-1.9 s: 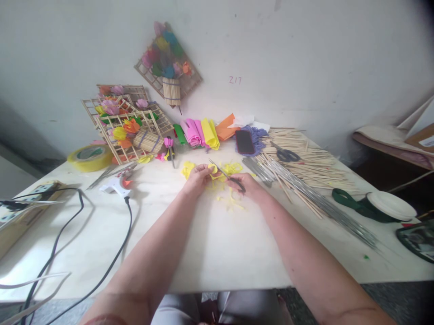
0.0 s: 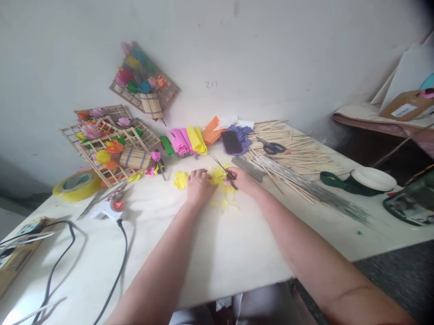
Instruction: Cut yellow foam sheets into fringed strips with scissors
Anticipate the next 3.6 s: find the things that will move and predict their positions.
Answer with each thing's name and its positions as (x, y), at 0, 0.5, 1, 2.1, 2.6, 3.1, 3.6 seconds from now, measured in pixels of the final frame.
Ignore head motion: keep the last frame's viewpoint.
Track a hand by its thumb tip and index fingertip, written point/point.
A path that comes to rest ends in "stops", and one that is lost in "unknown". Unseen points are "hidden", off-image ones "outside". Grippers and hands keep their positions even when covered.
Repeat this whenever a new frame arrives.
black-handled scissors: (227, 173) (221, 172) (225, 168) (232, 165) (228, 168) (226, 171) (223, 176)
small folded yellow foam piece: hidden (216, 177) (217, 175) (210, 179) (217, 177) (213, 178) (206, 175)
left hand: (215, 184)/(213, 180) (217, 184)/(214, 180) (216, 180)/(215, 183) (212, 178)/(213, 175) (214, 176)/(212, 167) (216, 177)/(213, 181) (208, 175)/(205, 177)
right hand: (224, 184)/(222, 174) (224, 179)/(220, 174) (223, 178)/(221, 169) (223, 171)/(228, 165) (221, 177)/(222, 168) (220, 178)/(223, 169) (222, 180)/(222, 183)

